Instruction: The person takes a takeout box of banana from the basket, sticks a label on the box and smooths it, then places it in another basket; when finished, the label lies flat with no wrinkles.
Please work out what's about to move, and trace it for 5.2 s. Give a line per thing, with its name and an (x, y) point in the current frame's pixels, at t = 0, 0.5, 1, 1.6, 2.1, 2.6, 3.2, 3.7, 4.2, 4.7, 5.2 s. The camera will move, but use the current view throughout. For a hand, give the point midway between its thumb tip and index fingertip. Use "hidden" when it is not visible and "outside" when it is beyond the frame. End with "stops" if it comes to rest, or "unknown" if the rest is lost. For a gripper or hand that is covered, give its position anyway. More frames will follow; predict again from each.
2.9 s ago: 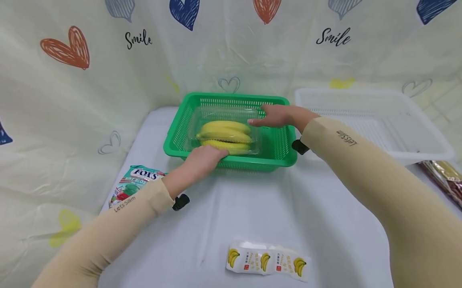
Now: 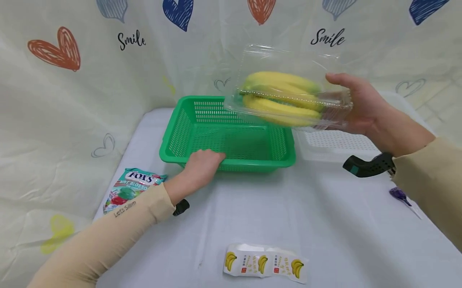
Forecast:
clear plastic box of bananas: (287, 93) (314, 93) (321, 91) (305, 108) (292, 157) (290, 193) (284, 196) (283, 196) (298, 200) stops
green plastic basket: (228, 134) (226, 125) (225, 122) stops
left hand: (220, 165) (223, 154) (224, 149) (246, 97) (257, 144) (257, 184) (255, 191) (252, 190) (239, 174) (273, 281) (275, 265)
right hand: (330, 77) (366, 77) (374, 76) (351, 92) (324, 147) (319, 187) (312, 195) (313, 194) (339, 180) (286, 273) (290, 268)

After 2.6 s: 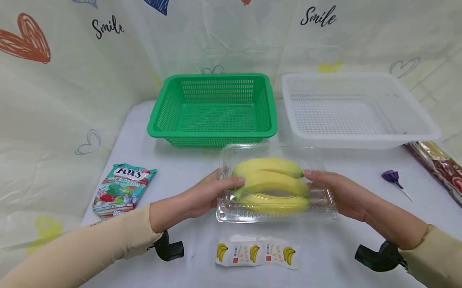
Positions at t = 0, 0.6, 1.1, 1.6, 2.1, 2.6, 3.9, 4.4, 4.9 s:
clear plastic box of bananas: (274, 184) (269, 187) (268, 187) (274, 193) stops
strip of banana labels on white backing: (256, 252) (256, 252) (256, 252) (256, 252) (262, 255) (262, 252) (268, 175) (265, 181) (267, 182)
single banana label sticker: hidden hidden hidden hidden hidden hidden (273, 145) (264, 158) (268, 155)
left hand: (246, 175) (245, 181) (242, 181) (225, 166) (263, 270) (264, 254) (284, 176) (277, 185) (279, 187)
right hand: (309, 175) (303, 183) (303, 182) (328, 167) (275, 261) (280, 256) (283, 148) (281, 167) (286, 162)

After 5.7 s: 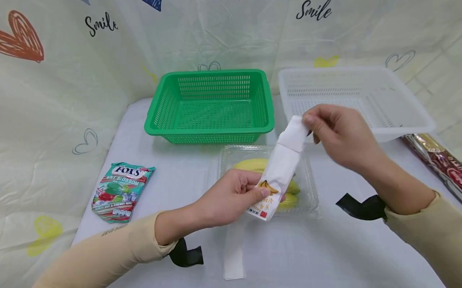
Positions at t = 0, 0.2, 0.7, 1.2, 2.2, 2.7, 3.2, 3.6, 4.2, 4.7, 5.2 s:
strip of banana labels on white backing: (273, 184) (265, 196) (283, 223) (240, 256) (231, 265) stops
single banana label sticker: (295, 132) (335, 99) (335, 111) (322, 125) (295, 144) (277, 156) (267, 157) (268, 150) (273, 143) (271, 156) (266, 169)
left hand: (280, 194) (273, 208) (278, 219) (256, 262) (274, 242) (286, 142) (278, 146) (273, 146) (275, 140) (269, 153) (264, 163)
right hand: (312, 124) (344, 105) (347, 115) (335, 131) (309, 147) (286, 159) (285, 160) (289, 155) (288, 141) (288, 155) (284, 168)

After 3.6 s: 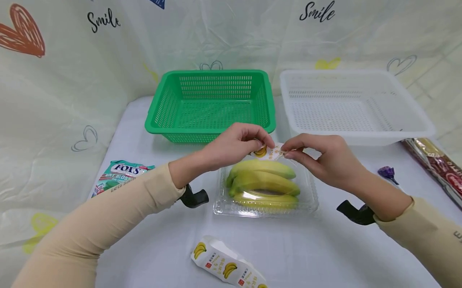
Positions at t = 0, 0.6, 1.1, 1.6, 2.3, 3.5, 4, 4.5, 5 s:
single banana label sticker: (270, 151) (279, 145) (278, 158) (272, 170) (271, 170) (267, 169) stops
left hand: (275, 146) (277, 141) (271, 154) (265, 164) (265, 166) (263, 175) (262, 185) (256, 185) (253, 186)
right hand: (292, 156) (290, 142) (289, 156) (285, 169) (284, 171) (281, 176) (281, 187) (289, 189) (291, 190)

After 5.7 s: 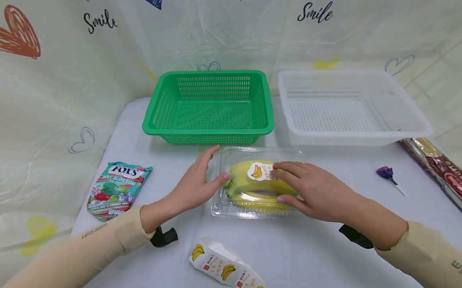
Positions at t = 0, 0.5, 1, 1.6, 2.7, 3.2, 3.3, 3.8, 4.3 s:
left hand: (231, 160) (233, 168) stops
right hand: (278, 187) (251, 190) (245, 191) (253, 193) (268, 194) (276, 195) (277, 195) (281, 195) (267, 194)

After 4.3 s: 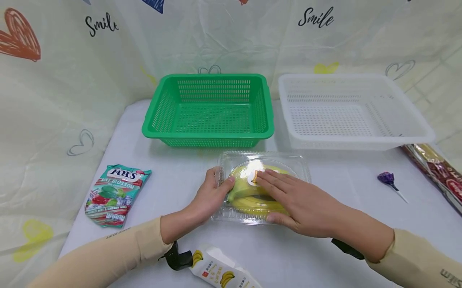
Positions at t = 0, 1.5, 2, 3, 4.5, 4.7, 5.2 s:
right hand: (267, 199) (277, 195) (287, 196) (278, 201) (252, 202) (252, 200) (258, 199)

